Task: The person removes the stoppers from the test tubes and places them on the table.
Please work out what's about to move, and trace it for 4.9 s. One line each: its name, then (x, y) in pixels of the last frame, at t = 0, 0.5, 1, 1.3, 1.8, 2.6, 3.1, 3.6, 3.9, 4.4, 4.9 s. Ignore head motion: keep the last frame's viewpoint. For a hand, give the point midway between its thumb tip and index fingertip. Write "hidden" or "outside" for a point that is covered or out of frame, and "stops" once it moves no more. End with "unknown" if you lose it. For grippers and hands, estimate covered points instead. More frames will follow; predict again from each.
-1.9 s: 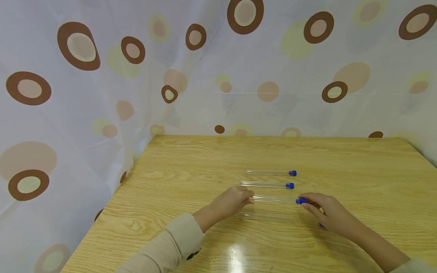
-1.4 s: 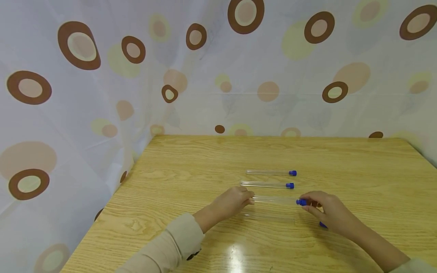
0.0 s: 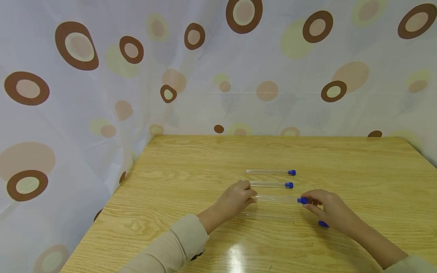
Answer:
blue stopper: (303, 200) (309, 200) (315, 203) (316, 204) (317, 205) stops
right hand: (304, 200) (310, 200) (315, 201) (317, 202) (317, 204) (320, 204) stops

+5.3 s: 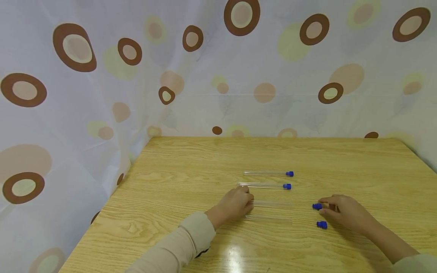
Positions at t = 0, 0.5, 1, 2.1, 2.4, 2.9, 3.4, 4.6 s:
left hand: (256, 201) (255, 201) (256, 201) (252, 186) stops
right hand: (318, 205) (319, 205) (320, 205) (312, 193) (305, 190) (295, 186) (290, 187) (291, 188)

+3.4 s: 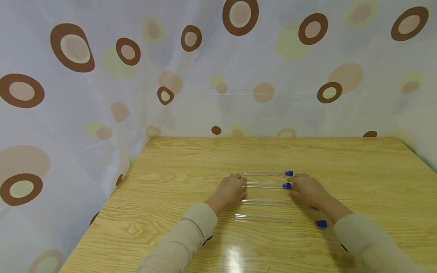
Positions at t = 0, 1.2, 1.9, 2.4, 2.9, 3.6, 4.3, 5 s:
blue stopper: (287, 186) (289, 188) (289, 186) (292, 186) (294, 186) (295, 187) stops
right hand: (290, 186) (291, 188) (291, 185) (294, 186) (296, 187) (295, 187) (298, 188) (299, 191)

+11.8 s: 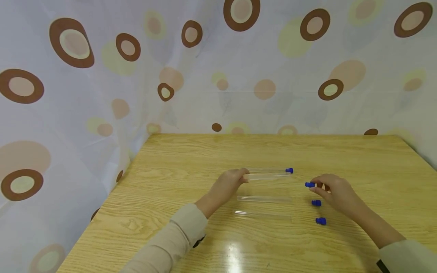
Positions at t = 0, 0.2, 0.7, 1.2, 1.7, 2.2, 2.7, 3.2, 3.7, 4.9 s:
clear glass test tube: (267, 177) (264, 174) (265, 178) (265, 183) (265, 183) stops
left hand: (252, 175) (250, 174) (253, 178) (252, 179) (254, 182) (255, 184) stops

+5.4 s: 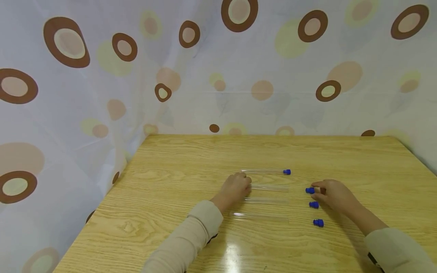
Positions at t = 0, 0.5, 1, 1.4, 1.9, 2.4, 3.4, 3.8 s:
left hand: (253, 187) (252, 183) (250, 183) (250, 181) (249, 175) stops
right hand: (312, 189) (311, 187) (310, 185) (308, 184) (304, 178) (296, 174) (291, 172) (291, 172)

